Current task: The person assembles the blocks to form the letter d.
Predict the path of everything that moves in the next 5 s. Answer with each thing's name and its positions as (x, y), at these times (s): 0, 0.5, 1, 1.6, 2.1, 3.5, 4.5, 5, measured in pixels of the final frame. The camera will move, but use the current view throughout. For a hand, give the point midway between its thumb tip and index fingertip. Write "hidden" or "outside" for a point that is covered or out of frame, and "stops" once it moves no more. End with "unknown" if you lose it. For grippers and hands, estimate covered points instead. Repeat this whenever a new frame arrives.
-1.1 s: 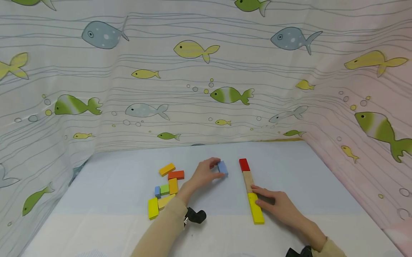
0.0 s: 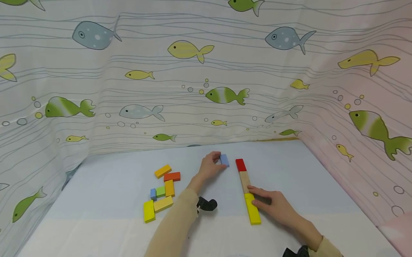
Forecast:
light blue rectangular block: (225, 161) (226, 156) (230, 154) (234, 153) (238, 154) stops
left hand: (220, 160) (222, 156) (225, 154) (229, 153) (233, 152) (229, 157) (200, 173) (185, 182)

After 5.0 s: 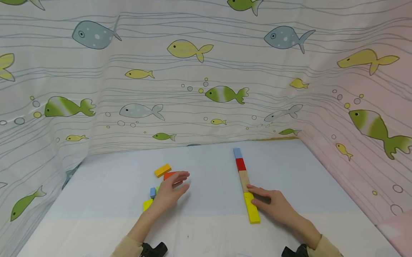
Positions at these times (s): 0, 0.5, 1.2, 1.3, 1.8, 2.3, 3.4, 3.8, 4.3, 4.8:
bright yellow block: (147, 205) (147, 205) (147, 205) (147, 205) (147, 209) (145, 207) (139, 199) (140, 194) (154, 193) (165, 191)
left hand: (184, 181) (164, 186) (147, 194) (148, 196) (150, 204) (145, 202) (136, 194) (136, 191) (150, 192) (163, 191)

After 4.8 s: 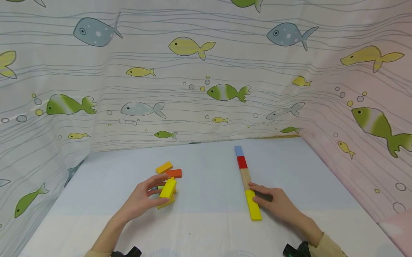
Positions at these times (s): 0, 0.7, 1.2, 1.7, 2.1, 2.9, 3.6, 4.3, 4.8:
bright yellow block: (168, 189) (197, 187) (216, 188) (221, 186) (224, 182) (227, 174) (231, 173) stops
left hand: (165, 189) (194, 186) (214, 187) (219, 186) (218, 181) (221, 174) (223, 173) stops

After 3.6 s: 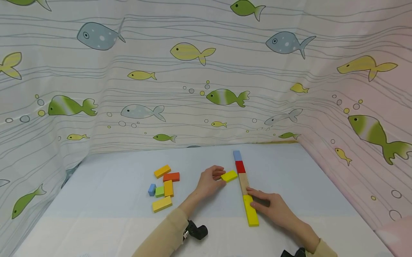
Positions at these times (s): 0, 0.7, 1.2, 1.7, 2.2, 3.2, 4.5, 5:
left hand: (221, 176) (222, 176) (222, 176) (216, 176) (207, 182) (186, 194) (168, 192) (160, 201)

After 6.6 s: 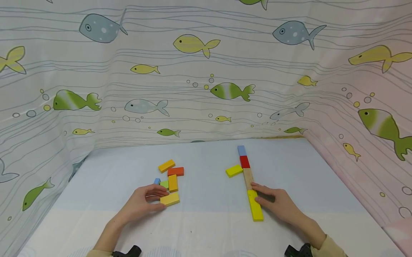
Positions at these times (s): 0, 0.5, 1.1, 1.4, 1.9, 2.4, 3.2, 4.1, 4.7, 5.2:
pale yellow block: (170, 199) (175, 199) (185, 197) (190, 192) (201, 188) (211, 182) (218, 178) stops
left hand: (162, 199) (167, 200) (177, 197) (183, 192) (193, 187) (204, 181) (212, 178) (214, 181) (216, 181) (210, 177)

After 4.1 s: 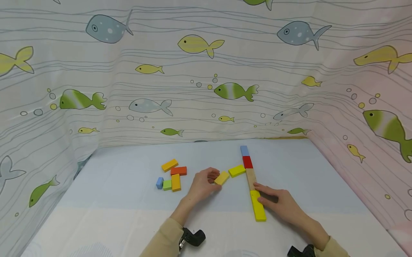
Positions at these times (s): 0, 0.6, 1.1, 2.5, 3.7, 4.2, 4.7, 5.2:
yellow-orange block: (170, 165) (170, 165) (170, 165) (170, 165) (170, 165) (176, 166) (185, 170) (194, 180)
left hand: (217, 180) (219, 181) (213, 176) (167, 161) (161, 166) (169, 167) (177, 173) (186, 183)

